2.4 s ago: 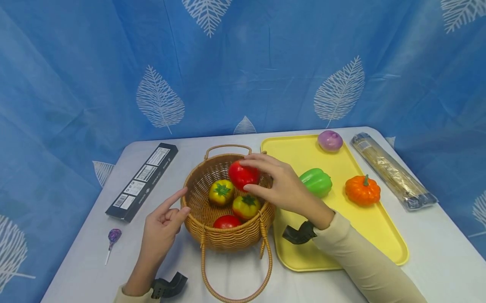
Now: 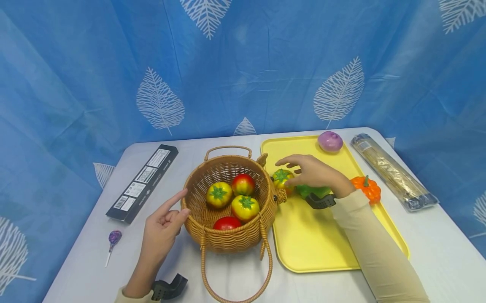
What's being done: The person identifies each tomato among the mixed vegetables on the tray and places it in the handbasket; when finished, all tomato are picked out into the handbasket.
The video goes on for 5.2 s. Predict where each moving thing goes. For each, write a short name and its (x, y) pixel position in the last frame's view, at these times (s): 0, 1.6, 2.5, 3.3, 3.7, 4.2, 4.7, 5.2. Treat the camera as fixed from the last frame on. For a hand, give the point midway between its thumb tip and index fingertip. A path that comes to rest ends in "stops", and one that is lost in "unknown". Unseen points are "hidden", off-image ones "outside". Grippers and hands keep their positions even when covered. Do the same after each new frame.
yellow-green tomato: (283, 181) (282, 180) (285, 171) (282, 163) (278, 163) (272, 160) (258, 170) (244, 185)
right hand: (283, 175) (279, 181) (283, 171) (280, 164) (277, 162) (271, 162) (257, 172) (243, 187)

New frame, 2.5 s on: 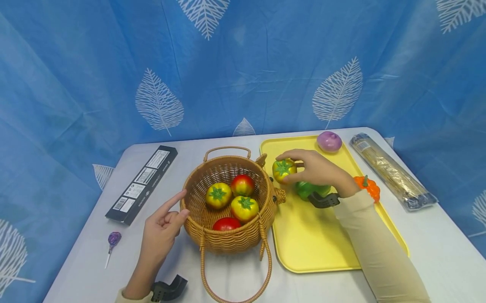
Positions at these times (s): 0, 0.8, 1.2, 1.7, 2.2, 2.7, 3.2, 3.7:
yellow-green tomato: (284, 171) (281, 163) (277, 163) (270, 160) (257, 170) (243, 185) (234, 198) (227, 216)
right hand: (282, 171) (280, 165) (276, 163) (270, 162) (256, 172) (242, 187) (232, 200) (231, 198)

